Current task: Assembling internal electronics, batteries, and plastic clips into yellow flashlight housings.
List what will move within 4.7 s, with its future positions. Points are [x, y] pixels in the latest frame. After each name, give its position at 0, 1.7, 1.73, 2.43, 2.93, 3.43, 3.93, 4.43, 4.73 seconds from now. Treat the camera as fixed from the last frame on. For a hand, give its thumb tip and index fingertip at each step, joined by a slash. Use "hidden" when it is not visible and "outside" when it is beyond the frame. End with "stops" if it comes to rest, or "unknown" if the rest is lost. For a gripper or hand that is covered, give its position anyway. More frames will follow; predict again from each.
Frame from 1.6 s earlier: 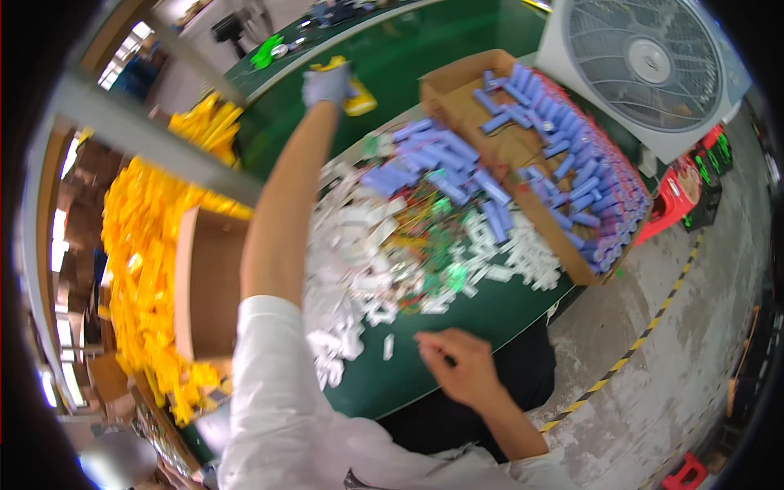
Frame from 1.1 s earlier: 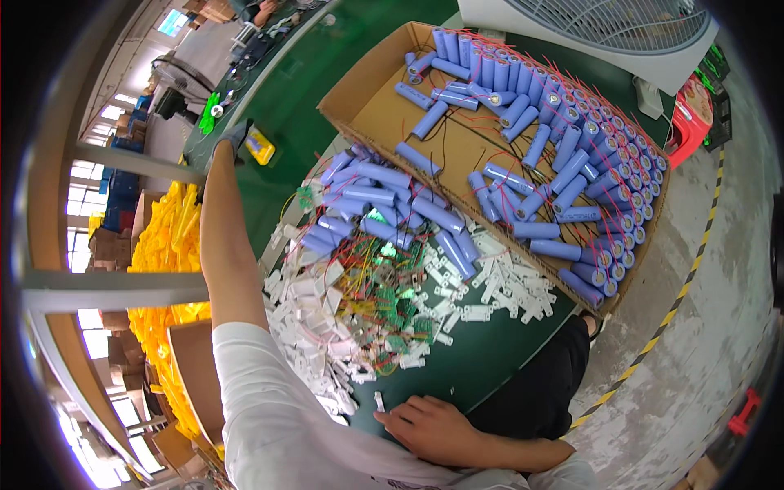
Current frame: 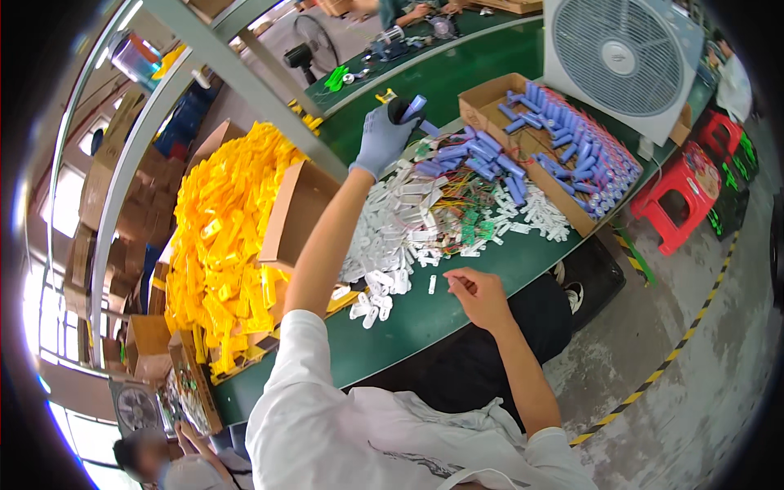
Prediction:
yellow flashlight housing: hidden [264, 286] [266, 284] [427, 323] [448, 295] [417, 291] [397, 306] [377, 296] [403, 302]
purple battery with wires: [414, 108] [485, 271] [486, 271] [475, 238] [466, 215] [517, 275] [457, 265] [462, 298] [456, 305]
purple battery with wires: [429, 127] [409, 223] stops
green circuit board with wires: hidden hidden hidden [443, 226] [440, 226] [491, 286] hidden hidden hidden
left hand: [417, 119]/[409, 111] [278, 285]/[254, 278] [277, 285]/[252, 278] [455, 355]/[442, 303] [462, 337]/[461, 284] [437, 320]/[429, 288] [412, 300]/[425, 290] [399, 289]/[403, 278] [415, 299]/[415, 283]
right hand: [451, 283]/[448, 277] [505, 245]/[491, 244] [508, 244]/[494, 244] [440, 233]/[452, 221] [441, 220]/[446, 216] [493, 277]/[501, 274] [444, 275]/[450, 260] [441, 296]/[447, 284] [436, 300]/[440, 288]

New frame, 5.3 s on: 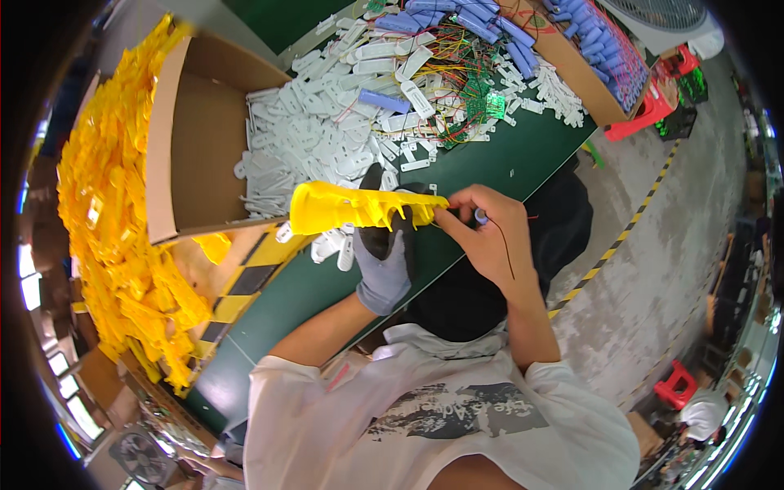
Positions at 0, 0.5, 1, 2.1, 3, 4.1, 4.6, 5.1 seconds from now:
yellow flashlight housing: [365, 208] [270, 159] [348, 64] [476, 192] [495, 204] [504, 209] [495, 202] [497, 203]
purple battery with wires: [481, 216] [528, 233] [542, 214] [546, 198] [563, 209] [557, 211] [553, 214] [538, 211]
green circuit board with wires: hidden [482, 253] [504, 203] [517, 180] [516, 202] [511, 200] [500, 191] [504, 188]
left hand: [402, 229]/[381, 195] [345, 149]/[296, 112] [392, 78]/[305, 16] [475, 215]/[467, 162] [490, 206]/[483, 168] [494, 217]/[490, 186] [485, 202]/[479, 177] [488, 205]/[483, 179]
right hand: [447, 215]/[453, 203] [492, 243]/[496, 234] [515, 226]/[506, 183] [526, 186]/[521, 173] [519, 198]/[536, 169] [514, 196]/[528, 180] [532, 188]/[532, 195] [517, 197]/[517, 202]

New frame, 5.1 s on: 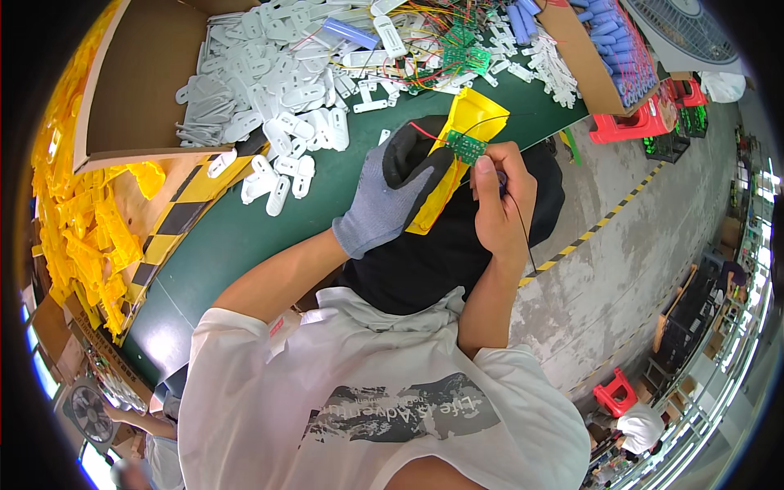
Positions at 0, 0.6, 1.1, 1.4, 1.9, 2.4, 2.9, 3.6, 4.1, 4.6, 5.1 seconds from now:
yellow flashlight housing: [453, 162] [456, 164] [448, 155] [448, 159] [436, 158] [402, 118] [423, 148] [432, 155] [430, 158] stops
purple battery with wires: [500, 180] [500, 179] [493, 179] [487, 174] [478, 165] [475, 185] [487, 181] [501, 176] [523, 191] [446, 154] [448, 165]
green circuit board with wires: [464, 147] [471, 154] [458, 139] [457, 142] [445, 136] [395, 104] [394, 135] [401, 137] [405, 137] hidden hidden
left hand: [442, 161]/[442, 134] [446, 167]/[448, 133] [435, 151]/[434, 128] [434, 153]/[434, 133] [425, 147]/[427, 129] [384, 124]/[381, 106] [409, 189]/[444, 148] [392, 160]/[398, 146] [396, 165]/[402, 154] [402, 165]/[403, 155] [401, 178]/[403, 161]
right hand: [478, 159]/[477, 166] [479, 164]/[482, 162] [475, 152]/[472, 160] [469, 154]/[466, 169] [457, 149]/[457, 162] [432, 179]/[451, 145] [431, 181]/[450, 140] [466, 191]/[474, 143] [517, 193]/[515, 168] [451, 170]/[451, 144] [450, 190]/[443, 171]

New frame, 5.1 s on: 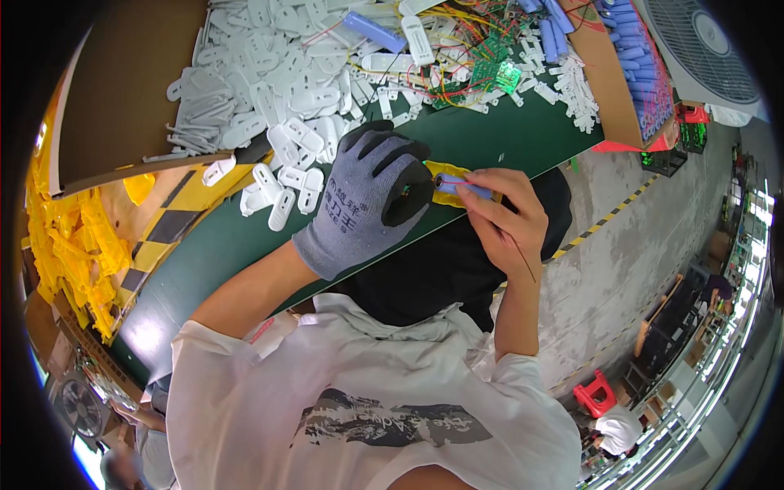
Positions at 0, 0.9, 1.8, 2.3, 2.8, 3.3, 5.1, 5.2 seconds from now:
yellow flashlight housing: [443, 181] [321, 248] [297, 217] [296, 208] [330, 198] [369, 168] outside outside
purple battery with wires: [464, 187] [363, 265] [325, 250] [323, 253] [340, 235] [371, 218] outside outside
green circuit board with wires: hidden [312, 247] [287, 203] [287, 198] [322, 175] [368, 150] hidden hidden
white plastic clip: hidden hidden [361, 130] [344, 133] [391, 144] [404, 170] hidden hidden
left hand: [414, 196]/[419, 181] [368, 271]/[327, 222] [287, 223]/[293, 194] [301, 215]/[253, 166] [325, 180]/[322, 161] [374, 161]/[364, 135] unknown
right hand: [463, 211]/[460, 194] [368, 296]/[373, 274] [356, 146]/[369, 115] [346, 143]/[355, 116] [371, 141]/[386, 130] [403, 173]/[413, 162] [447, 148]/[453, 110] [439, 151]/[441, 120]

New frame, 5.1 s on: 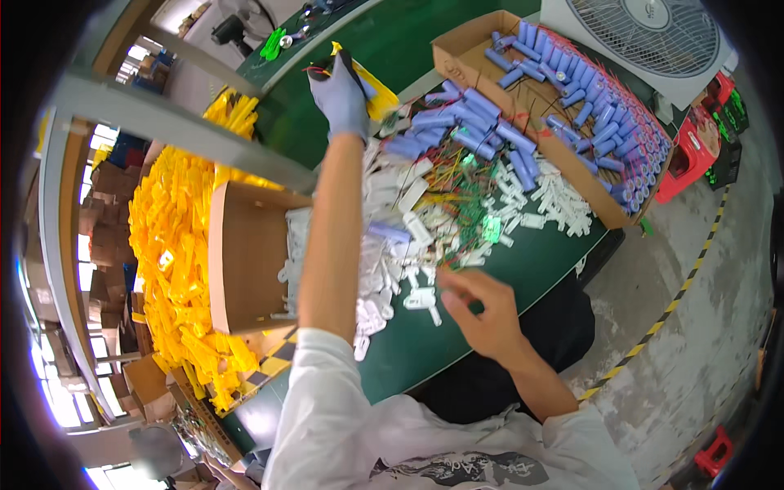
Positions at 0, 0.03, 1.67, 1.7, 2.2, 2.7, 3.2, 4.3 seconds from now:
yellow flashlight housing: [368, 86] [357, 74] [356, 52] stops
yellow flashlight housing: hidden hidden [237, 347] [237, 348] [260, 364] [300, 373] [375, 351] [294, 293]
purple battery with wires: [366, 88] [356, 76] [357, 54] stops
green circuit board with wires: hidden hidden hidden hidden [439, 200] [435, 276] hidden [436, 332]
left hand: [350, 70]/[342, 70] [345, 53]/[333, 57] [267, 348]/[239, 347] [265, 349]/[238, 347] [295, 389]/[285, 367] [358, 367]/[316, 347] [403, 318]/[371, 298] [334, 265]/[310, 234]
right hand: [449, 300]/[449, 272] [447, 302]/[445, 280] [444, 274]/[444, 264] [444, 264]/[444, 252] [436, 208]/[443, 199] [436, 289]/[421, 262] [410, 313]/[409, 293] [439, 350]/[428, 318]

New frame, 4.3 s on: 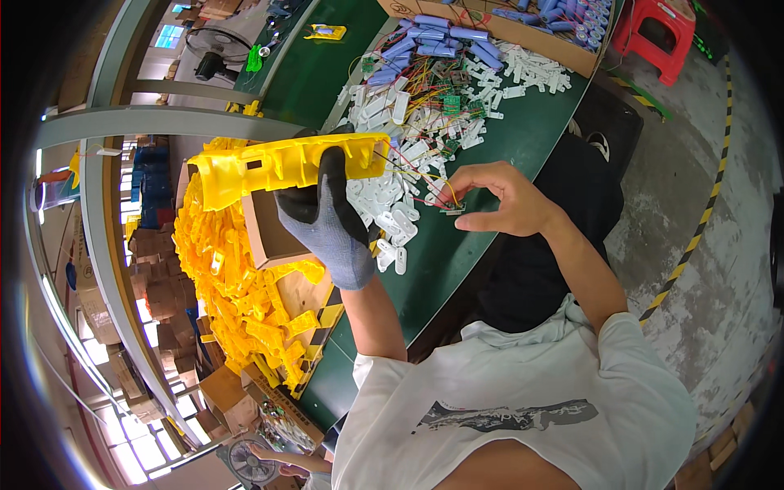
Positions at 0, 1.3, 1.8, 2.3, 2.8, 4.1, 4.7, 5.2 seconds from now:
yellow flashlight housing: [292, 167] [454, 172] [456, 187] [472, 187] [468, 190] [462, 188] [456, 193] [452, 196]
green circuit board with wires: [452, 209] [478, 178] [460, 187] [480, 200] [478, 197] [459, 178] [451, 179] [446, 183]
left hand: [330, 155]/[306, 140] [454, 206]/[435, 154] [459, 194]/[453, 176] [475, 203]/[466, 183] [475, 206]/[462, 181] [439, 189]/[454, 169] [436, 185]/[447, 175] [438, 192]/[445, 181]
right hand: [462, 227]/[440, 197] [474, 153]/[480, 184] [472, 183]/[480, 191] [486, 203]/[489, 195] [487, 202]/[489, 195] [470, 177]/[468, 166] [459, 177]/[469, 185] [458, 176]/[466, 183]

